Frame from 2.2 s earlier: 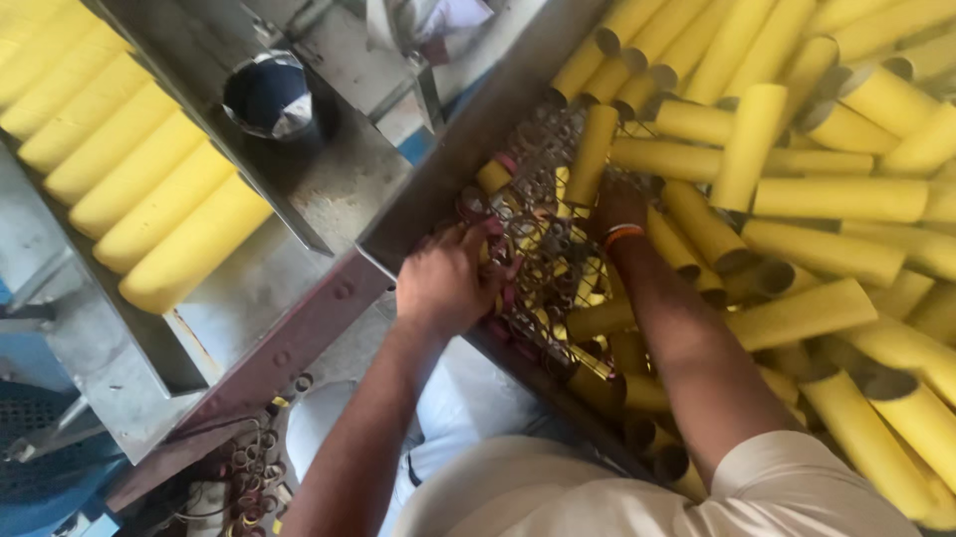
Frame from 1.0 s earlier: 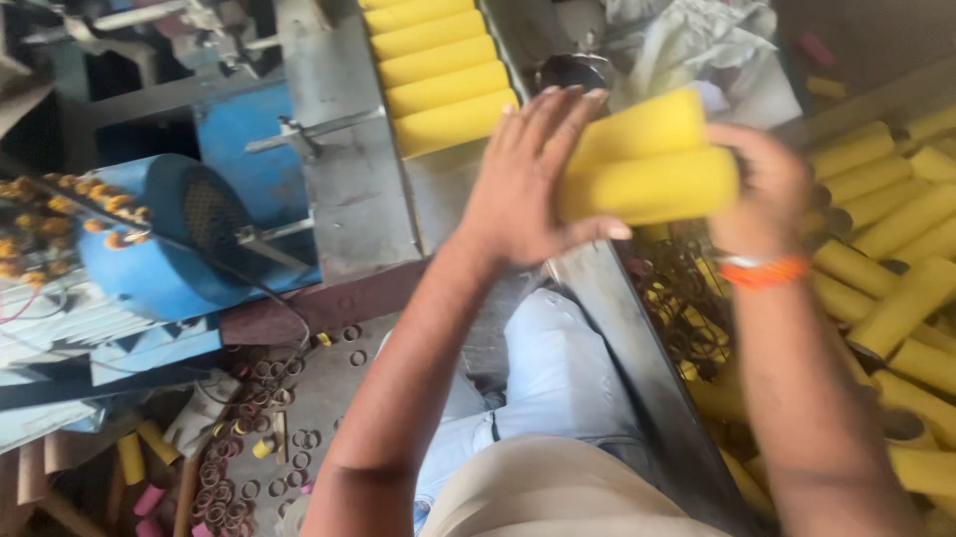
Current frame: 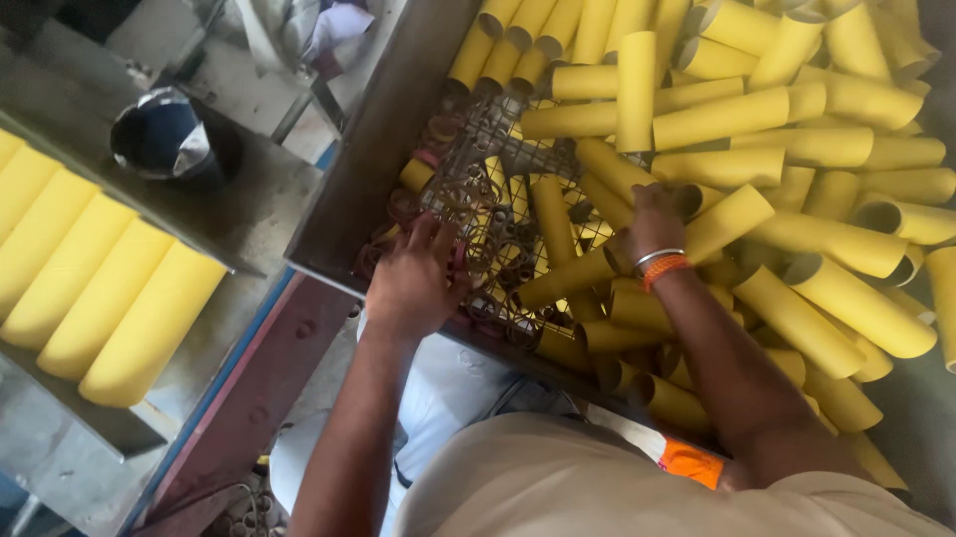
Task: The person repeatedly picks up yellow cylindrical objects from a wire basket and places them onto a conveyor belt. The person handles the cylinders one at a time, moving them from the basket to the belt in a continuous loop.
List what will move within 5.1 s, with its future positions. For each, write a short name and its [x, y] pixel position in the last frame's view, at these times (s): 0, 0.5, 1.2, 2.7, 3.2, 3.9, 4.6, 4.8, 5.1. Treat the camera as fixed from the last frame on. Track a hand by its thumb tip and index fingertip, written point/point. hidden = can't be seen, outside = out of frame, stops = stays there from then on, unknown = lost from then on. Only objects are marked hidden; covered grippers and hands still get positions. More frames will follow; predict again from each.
pair of yellow cardboard tubes: [612, 182] [574, 172] [320, 199] [8, 215] stops
pair of yellow cardboard tubes: hidden hidden hidden hidden [541, 160] [535, 183] [133, 249] [126, 283] [159, 265]
left hand: [480, 274]/[451, 210] [468, 254]/[450, 214] [261, 373]/[240, 373] [441, 264]/[422, 221] [439, 263]/[421, 225] [454, 262]/[437, 226] [216, 316]/outside [195, 336]/[26, 256] [202, 315]/[95, 261]
right hand: [624, 229]/[632, 189] [607, 175]/[624, 135] [351, 165]/[324, 101] [547, 224]/[547, 214] [535, 218]/[542, 216] [540, 258]/[532, 234] [153, 207]/[148, 190] [132, 249]/[135, 240] [392, 142]/[378, 128]

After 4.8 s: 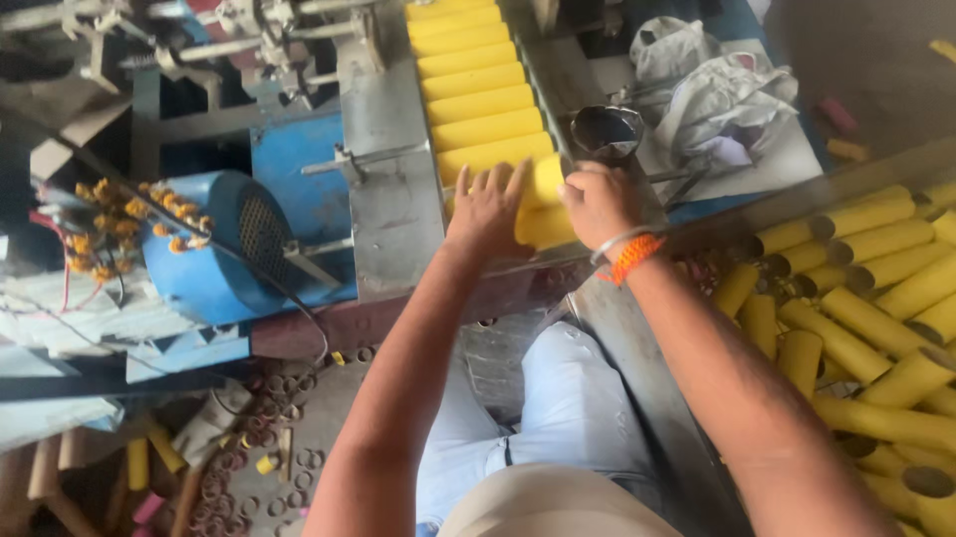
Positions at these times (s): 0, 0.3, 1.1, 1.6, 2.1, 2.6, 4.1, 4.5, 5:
pair of yellow cardboard tubes: [535, 201] [539, 206] [510, 177] stops
pair of yellow cardboard tubes: hidden hidden hidden [751, 315] [828, 321] [583, 212] [515, 149] stops
left hand: [532, 258]/[529, 152] [533, 250]/[518, 179] [716, 314]/[707, 286] [719, 312]/[709, 293] [736, 297]/[733, 277] [582, 268]/[557, 163] [734, 333]/[724, 301] [714, 345]/[676, 335] [738, 309]/[738, 305]
right hand: [561, 188]/[566, 186] [759, 252]/[757, 238] [698, 327]/[739, 309] [757, 359]/[776, 339] [896, 350]/[899, 332] [642, 214]/[616, 188] [731, 379]/[736, 369] [727, 369]/[729, 331] [882, 338]/[876, 322]

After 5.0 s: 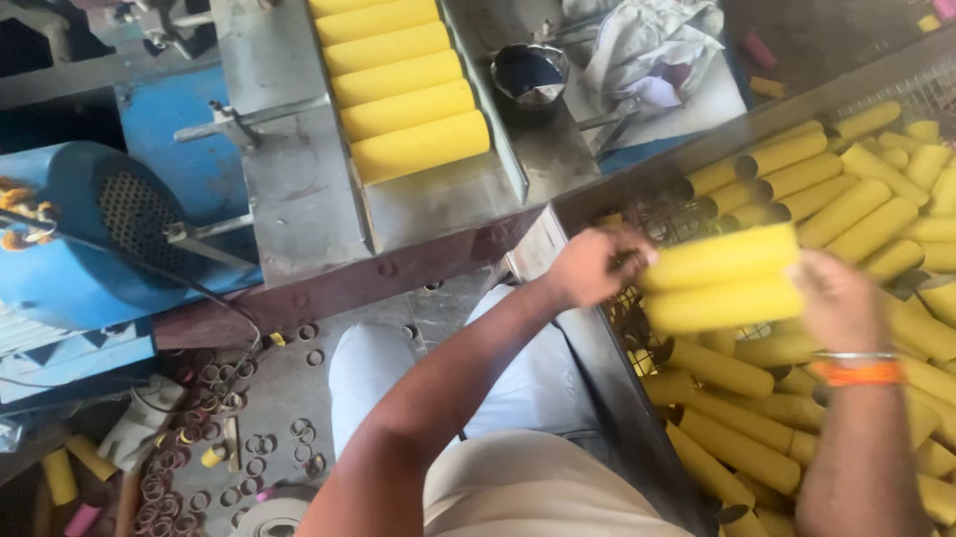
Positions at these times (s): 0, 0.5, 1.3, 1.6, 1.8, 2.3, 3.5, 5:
pair of yellow cardboard tubes: [721, 279] [493, 140] [419, 126] stops
pair of yellow cardboard tubes: hidden hidden hidden hidden hidden [770, 250] [461, 161] [403, 120]
left hand: [658, 259]/[659, 253] [492, 205]/[452, 92] [639, 270]/[636, 203] [633, 274]/[625, 243] [632, 274]/[626, 248] [618, 252]/[609, 251] [441, 227]/[419, 125] [638, 282]/[640, 247]
right hand: [792, 272]/[788, 256] [542, 111]/[537, 87] [693, 320]/[710, 302] [650, 317]/[652, 287] [649, 317]/[646, 294] [867, 258]/[859, 235] [514, 139]/[507, 133] [713, 284]/[720, 272]

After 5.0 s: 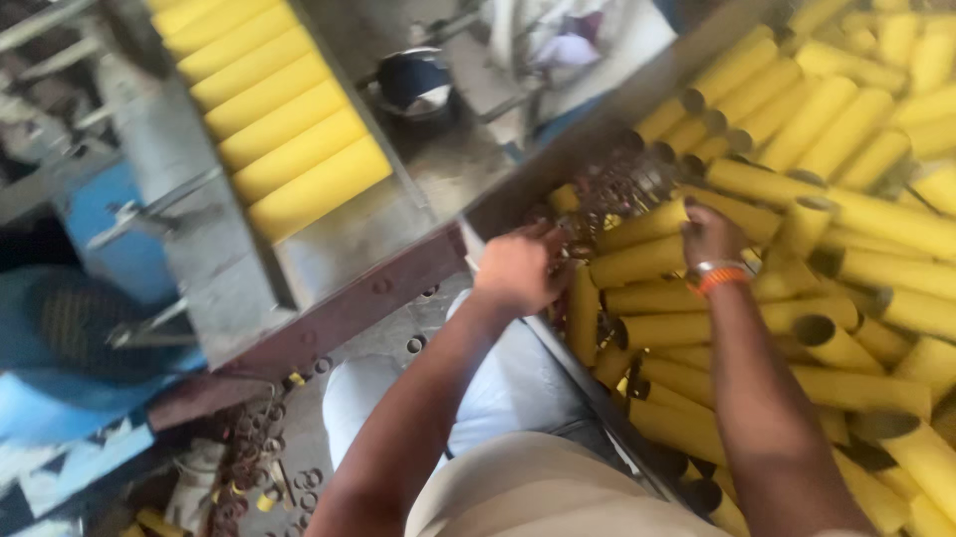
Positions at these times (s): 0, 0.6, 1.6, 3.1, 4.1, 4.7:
pair of yellow cardboard tubes: [639, 245] [549, 198] [325, 231] [228, 169] stops
left hand: [574, 265]/[569, 227] [481, 368]/[465, 360] [353, 274]/[295, 200] [512, 280]/[519, 253] [342, 303]/[248, 237] [349, 259]/[284, 186]
right hand: [683, 224]/[688, 209] [658, 140]/[656, 111] [479, 168]/[480, 155] [584, 300]/[576, 297] [405, 162]/[392, 125] [590, 184]/[589, 169]

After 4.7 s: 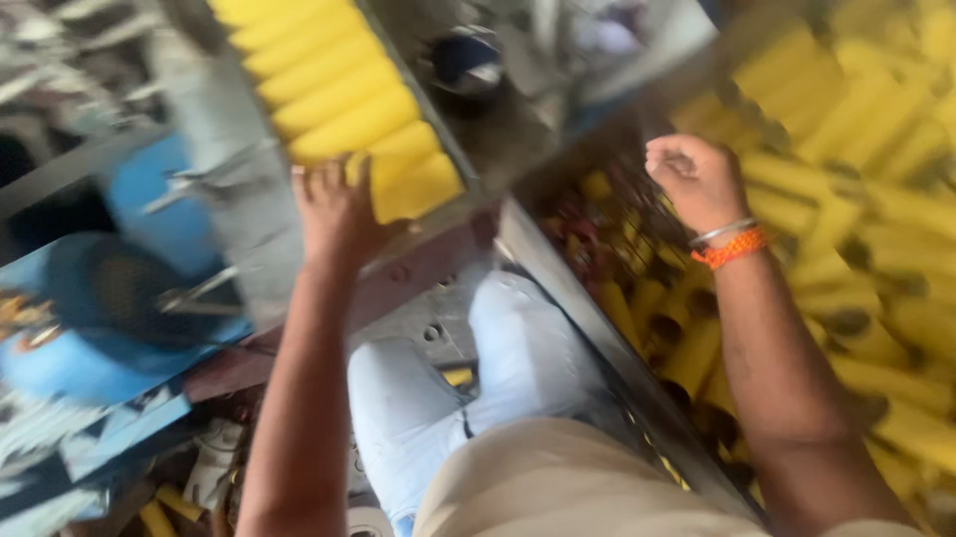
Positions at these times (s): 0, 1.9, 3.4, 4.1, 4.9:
pair of yellow cardboard tubes: [396, 172] [329, 105] stops
pair of yellow cardboard tubes: hidden [670, 258] [343, 139] stops
pair of yellow cardboard tubes: hidden hidden [648, 275] [650, 295] [600, 167]
left hand: [416, 225]/[364, 149] [597, 238]/[593, 211] [591, 250]/[586, 177] [617, 253]/[614, 236] [482, 310]/[473, 309]
right hand: [653, 167]/[652, 153] [721, 224]/[712, 210] [682, 286]/[695, 265] [678, 275]/[694, 257] [702, 125]/[721, 87]

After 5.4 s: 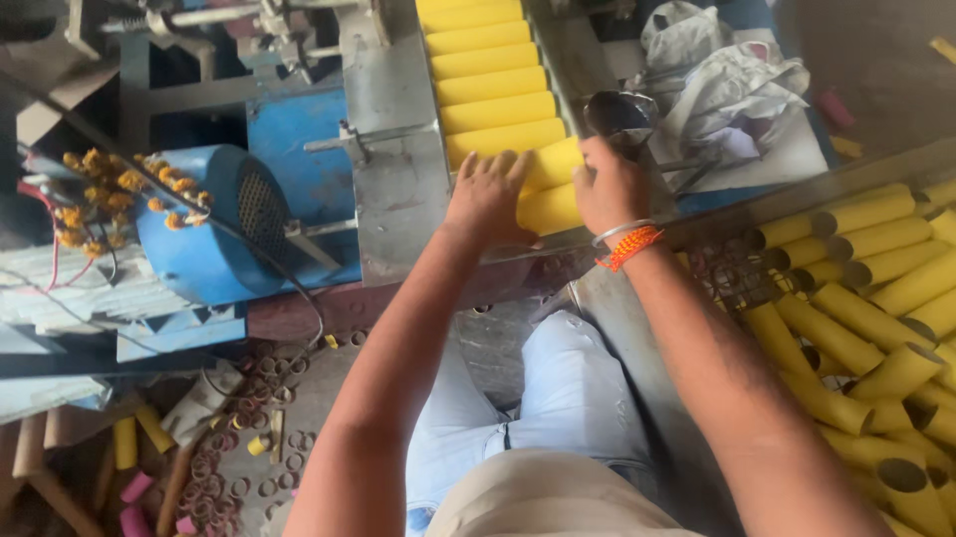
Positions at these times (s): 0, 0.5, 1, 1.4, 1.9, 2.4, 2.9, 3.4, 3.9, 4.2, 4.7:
pair of yellow cardboard tubes: [544, 188] [516, 168] stops
pair of yellow cardboard tubes: hidden hidden hidden hidden [814, 399] [691, 210] [543, 180] [538, 161] stops
yellow cardboard tube: hidden hidden hidden hidden hidden hidden hidden [716, 291] [693, 288] [680, 283] [748, 287]
left hand: [535, 244]/[527, 152] [570, 250]/[573, 185] [682, 322]/[684, 287] [698, 324]/[690, 293] [700, 332]/[699, 314] [618, 355]/[619, 341] [540, 240]/[529, 138] [600, 232]/[602, 180] [692, 301]/[683, 280] [691, 299]/[677, 278] [691, 301]/[682, 284]
right hand: [578, 170]/[581, 156] [766, 337]/[767, 331] [669, 383]/[671, 371] [702, 388]/[698, 375] [849, 381]/[842, 362] [778, 201]/[801, 163] [573, 159]/[578, 150] [759, 292]/[765, 286] [687, 303]/[731, 296] [679, 291]/[712, 286] [745, 323]/[751, 309]

